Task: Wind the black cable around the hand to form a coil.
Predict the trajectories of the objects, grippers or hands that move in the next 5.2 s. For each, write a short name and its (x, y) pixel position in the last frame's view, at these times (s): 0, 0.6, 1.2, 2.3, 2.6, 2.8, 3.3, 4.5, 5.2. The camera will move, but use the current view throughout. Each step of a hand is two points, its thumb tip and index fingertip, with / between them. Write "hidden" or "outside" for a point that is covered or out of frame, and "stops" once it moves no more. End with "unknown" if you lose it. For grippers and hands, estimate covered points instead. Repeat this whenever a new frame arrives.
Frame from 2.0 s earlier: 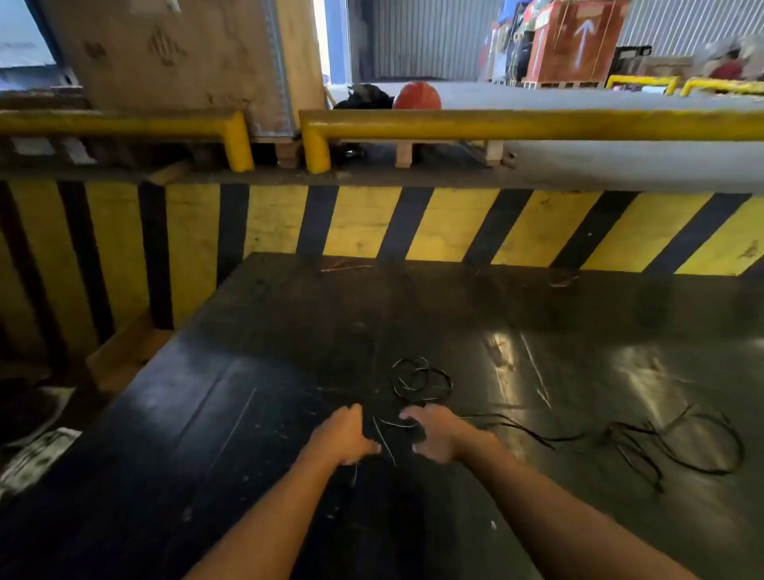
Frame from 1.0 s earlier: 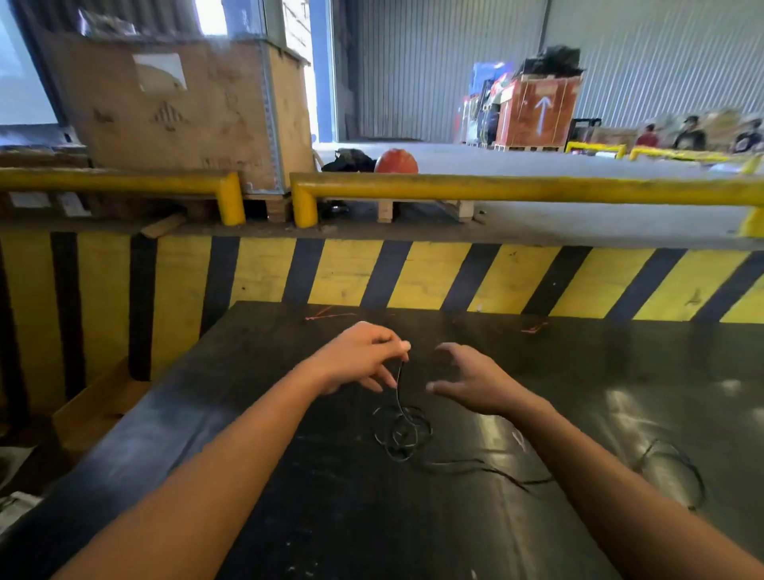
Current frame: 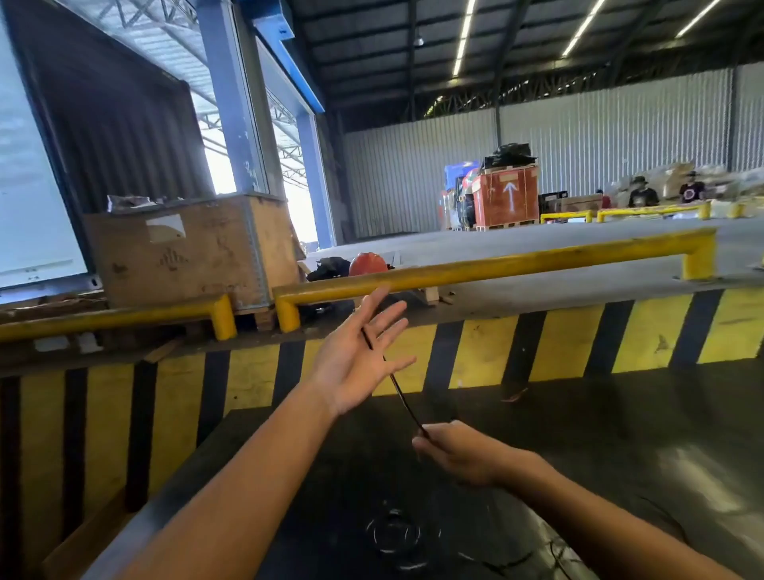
black cable: (420, 437) (451, 369) (395, 409) (397, 375) (405, 389) (410, 349) (369, 374) (399, 317) (404, 378)
left hand: (376, 298)/(396, 284) (423, 341)/(440, 349) (363, 302)/(364, 291) (359, 305)/(373, 301) (415, 348)/(447, 363) (403, 295)/(442, 291) (381, 332)/(398, 336) (391, 266)/(435, 266) (414, 332)/(457, 344)
right hand: (410, 439)/(415, 457) (435, 303)/(447, 305) (406, 425)/(418, 446) (426, 374)/(432, 388) (434, 315)/(444, 322) (421, 383)/(415, 384) (456, 301)/(462, 309) (444, 369)/(450, 388) (447, 369)/(447, 386)

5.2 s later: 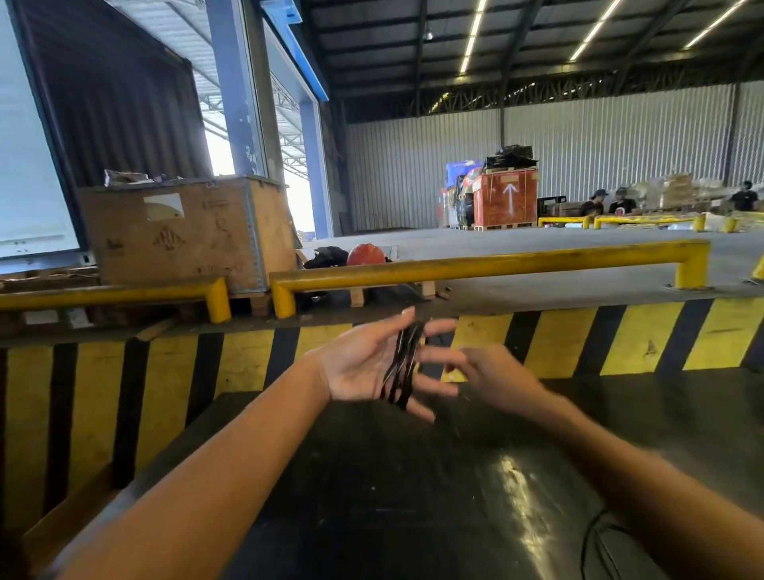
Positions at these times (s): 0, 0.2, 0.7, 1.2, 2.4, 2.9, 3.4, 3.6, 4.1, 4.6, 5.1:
black cable: (402, 365) (405, 325) (416, 409) (397, 364) (433, 308) (407, 412) (411, 352) (409, 405) (426, 413) (408, 410) (410, 457)
left hand: (417, 317)/(459, 332) (395, 276)/(430, 277) (435, 365)/(466, 389) (412, 332)/(423, 338) (409, 270)/(443, 260) (427, 368)/(445, 387) (408, 305)/(436, 313) (438, 348)/(452, 383) (443, 342)/(434, 417) (415, 340)/(408, 387) (431, 394)/(421, 427)
right hand: (446, 357)/(444, 374) (396, 434)/(397, 450) (475, 336)/(479, 353) (449, 367)/(466, 387) (436, 393)/(449, 413) (461, 338)/(472, 351) (408, 441)/(412, 437) (419, 397)/(427, 405) (445, 365)/(428, 381) (437, 377)/(409, 392) (431, 423)/(412, 426)

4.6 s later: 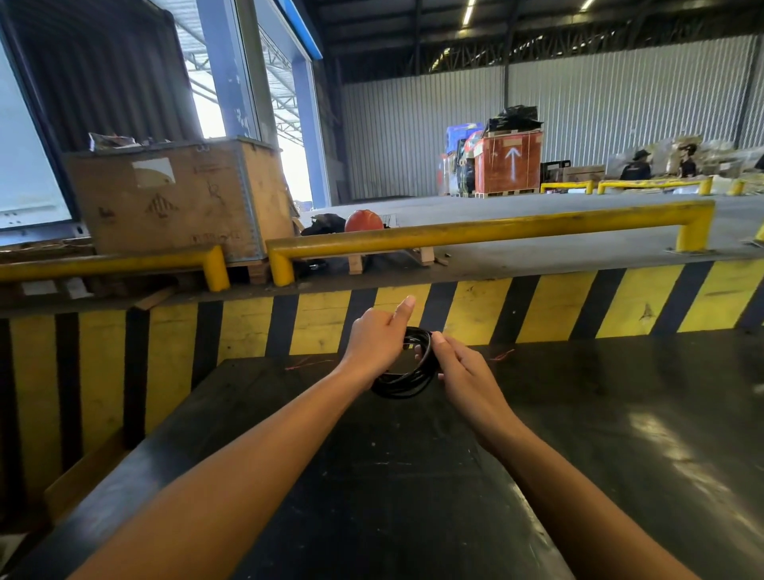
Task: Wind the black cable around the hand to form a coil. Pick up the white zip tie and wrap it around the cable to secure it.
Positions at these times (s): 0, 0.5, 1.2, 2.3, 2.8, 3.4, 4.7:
black cable: (405, 365) (407, 409) outside (409, 446) (412, 434) (417, 437) (418, 421)
black tie strip with white tip: hidden hidden outside (451, 394) (444, 381) (469, 361) (427, 368)
left hand: (412, 297)/(405, 343) (428, 349)/(418, 382) outside (441, 398)/(448, 401) (441, 383)/(451, 391) (442, 389)/(450, 401) (430, 370)/(428, 383)
right hand: (434, 332)/(406, 347) (427, 377)/(409, 380) outside (457, 384)/(454, 381) (444, 392)/(429, 382) (484, 349)/(472, 357) (454, 352)/(455, 342)

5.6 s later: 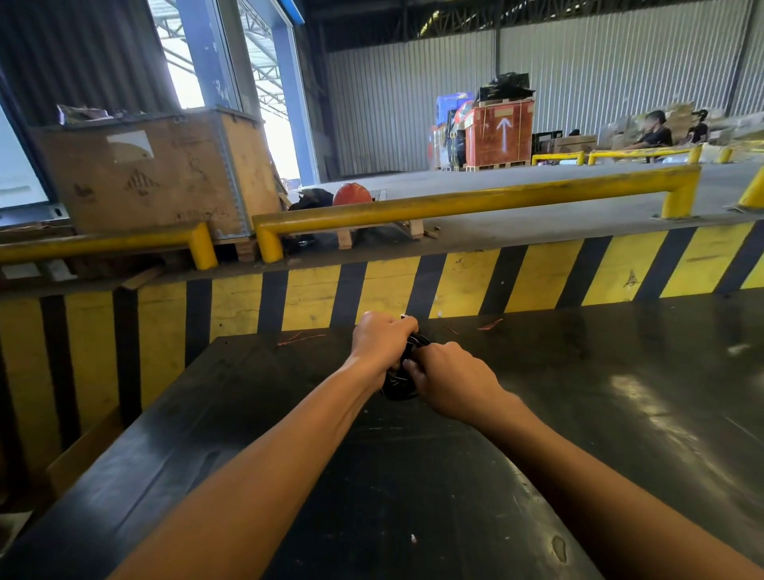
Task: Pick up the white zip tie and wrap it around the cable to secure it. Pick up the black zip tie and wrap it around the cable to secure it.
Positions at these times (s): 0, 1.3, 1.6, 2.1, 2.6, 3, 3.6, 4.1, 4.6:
black cable: (403, 371) (425, 378) (418, 391) (421, 391) (434, 448) (434, 553) (434, 430) (455, 367) (454, 352)
black tie strip with white tip: (415, 342) (439, 347) (431, 358) (433, 355) (450, 413) (453, 527) (457, 415) (482, 353) (482, 347)
black tie strip with white backing: hidden hidden hidden hidden outside outside (489, 398) (479, 329) (469, 307)
left hand: (414, 326)/(413, 340) (433, 332)/(434, 349) (421, 340)/(419, 369) (426, 335)/(422, 367) (445, 422)/(445, 417) (448, 546)/(436, 506) (450, 395)/(457, 397) (464, 329)/(472, 336) (458, 307)/(471, 322)
right hand: (405, 357)/(414, 367) (438, 329)/(445, 369) (441, 346)/(431, 370) (433, 355)/(438, 360) (449, 403)/(461, 394) outside/(508, 579) (491, 398)/(488, 389) (474, 327)/(471, 317) (468, 319)/(460, 310)

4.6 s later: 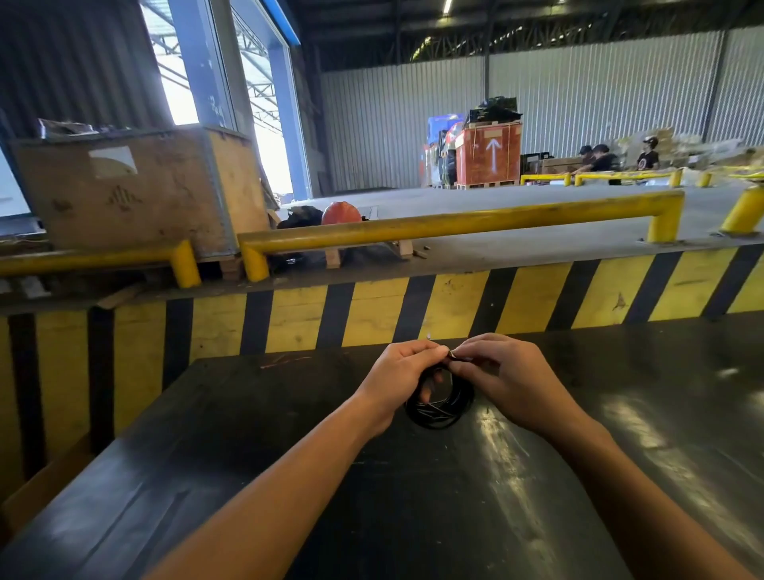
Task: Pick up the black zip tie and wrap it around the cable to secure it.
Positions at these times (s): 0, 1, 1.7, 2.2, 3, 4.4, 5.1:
black cable: (438, 396) (434, 391) (453, 356) (465, 385) (462, 389) (466, 382) (444, 397)
black tie strip with white tip: (468, 391) (468, 378) (480, 383) (477, 416) (462, 428) (467, 428) (425, 422)
black tie strip with white backing: (451, 355) (515, 324) (480, 347) (498, 329) (475, 342) (481, 339) (468, 388)
left hand: (442, 346)/(456, 361) (447, 334)/(457, 349) (440, 358)/(440, 343) (452, 365)/(462, 342) (458, 353)/(473, 347) (462, 353)/(468, 346) (428, 410)/(426, 402)
right hand: (453, 361)/(444, 349) (500, 336)/(492, 332) (476, 352)/(478, 353) (503, 318)/(503, 315) (474, 337)/(461, 347) (474, 329)/(469, 337) (469, 373)/(469, 377)

